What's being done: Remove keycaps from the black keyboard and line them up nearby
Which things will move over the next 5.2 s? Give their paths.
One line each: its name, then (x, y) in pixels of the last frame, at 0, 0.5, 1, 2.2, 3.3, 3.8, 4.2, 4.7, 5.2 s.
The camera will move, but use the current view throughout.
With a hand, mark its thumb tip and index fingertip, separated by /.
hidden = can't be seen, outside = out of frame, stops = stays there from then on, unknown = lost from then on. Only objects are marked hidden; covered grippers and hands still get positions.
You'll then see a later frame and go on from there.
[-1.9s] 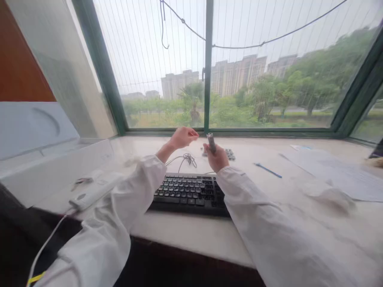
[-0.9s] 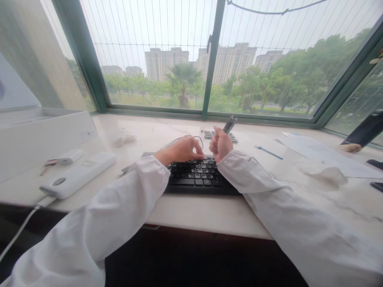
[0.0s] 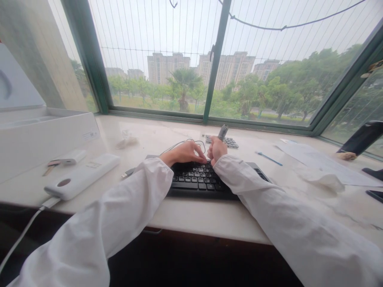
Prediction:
dark metal prying tool: (222, 134) (218, 133) (208, 140) (208, 141) (205, 154) stops
small black keycap: hidden hidden hidden (204, 147) (196, 132) (202, 135) stops
right hand: (210, 136)/(216, 144) (204, 136)/(213, 147) (196, 142)/(202, 154) (203, 146)/(203, 152) (213, 158)/(212, 156) stops

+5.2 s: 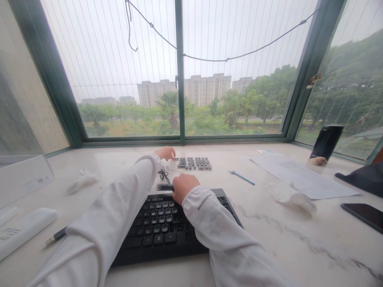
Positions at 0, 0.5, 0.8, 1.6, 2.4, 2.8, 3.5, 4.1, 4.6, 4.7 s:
dark metal prying tool: (166, 187) (166, 187) (165, 187) (176, 172) (181, 165) (176, 166) (170, 165) (152, 175) (153, 175) (150, 178)
left hand: (175, 161)/(174, 158) (175, 161)/(174, 159) (174, 161)/(174, 159) (171, 161)/(169, 159) (156, 203)/(158, 199) stops
right hand: (175, 193)/(175, 187) (175, 192)/(175, 187) (175, 192)/(175, 187) (183, 177)/(184, 175) (170, 158)/(175, 175) (165, 162)/(171, 178) (156, 166)/(165, 180) (138, 178)/(147, 192) (139, 178)/(148, 191) (134, 182)/(146, 195)

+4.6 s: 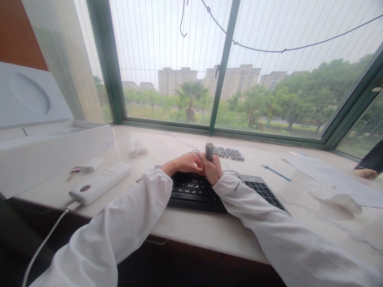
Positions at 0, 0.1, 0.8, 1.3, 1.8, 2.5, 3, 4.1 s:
dark metal prying tool: (209, 152) (209, 153) (216, 150) (212, 154) (212, 154) (205, 162) stops
small black keycap: hidden hidden (201, 157) (206, 160) (208, 162) (199, 151) (198, 143) (204, 146)
left hand: (204, 175)/(201, 173) (203, 174)/(202, 172) (205, 161)/(204, 160) (207, 163)/(205, 161) (210, 165)/(209, 162) (198, 152)/(196, 151) (198, 144)/(196, 143) (203, 147)/(202, 145)
right hand: (199, 152)/(203, 164) (198, 154)/(203, 166) (210, 156)/(214, 162) (207, 161)/(210, 164) (207, 160)/(208, 166) (213, 168)/(212, 166) (211, 169)/(210, 166) (210, 169)/(209, 165)

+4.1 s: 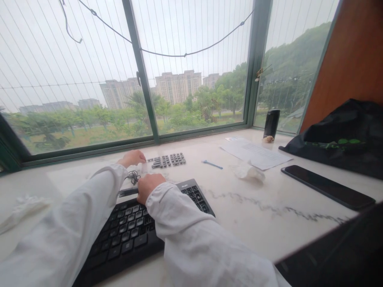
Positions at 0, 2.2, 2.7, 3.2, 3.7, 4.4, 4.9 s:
dark metal prying tool: (129, 192) (141, 159) (139, 166) (144, 163) (127, 171) (111, 182) (113, 183)
small black keycap: (145, 162) (138, 165) stops
left hand: (145, 163)/(144, 161) (112, 199)/(114, 198) (123, 206)/(124, 199) (121, 207)/(121, 201) (116, 212)/(121, 208) stops
right hand: (137, 195)/(140, 188) (127, 162)/(133, 173) (128, 155)/(130, 170) (133, 154)/(135, 173) (109, 173)/(124, 188) (93, 194)/(106, 204) (93, 193)/(107, 205)

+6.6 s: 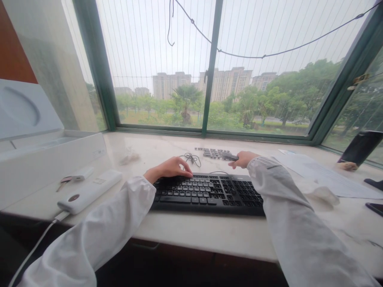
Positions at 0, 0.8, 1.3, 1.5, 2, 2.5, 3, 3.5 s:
dark metal prying tool: (230, 157) (219, 157) (209, 156) (206, 154) (204, 155) (204, 155) (201, 156) (196, 166)
small black keycap: hidden hidden (205, 170) (201, 168) (198, 167) (198, 165) (194, 166) (185, 158)
left hand: (192, 176)/(191, 175) (193, 176)/(191, 175) (200, 173)/(199, 169) (201, 174)/(200, 167) (199, 169)/(198, 168) (198, 166)/(199, 165) (197, 168)/(196, 165) (185, 160)/(183, 155)

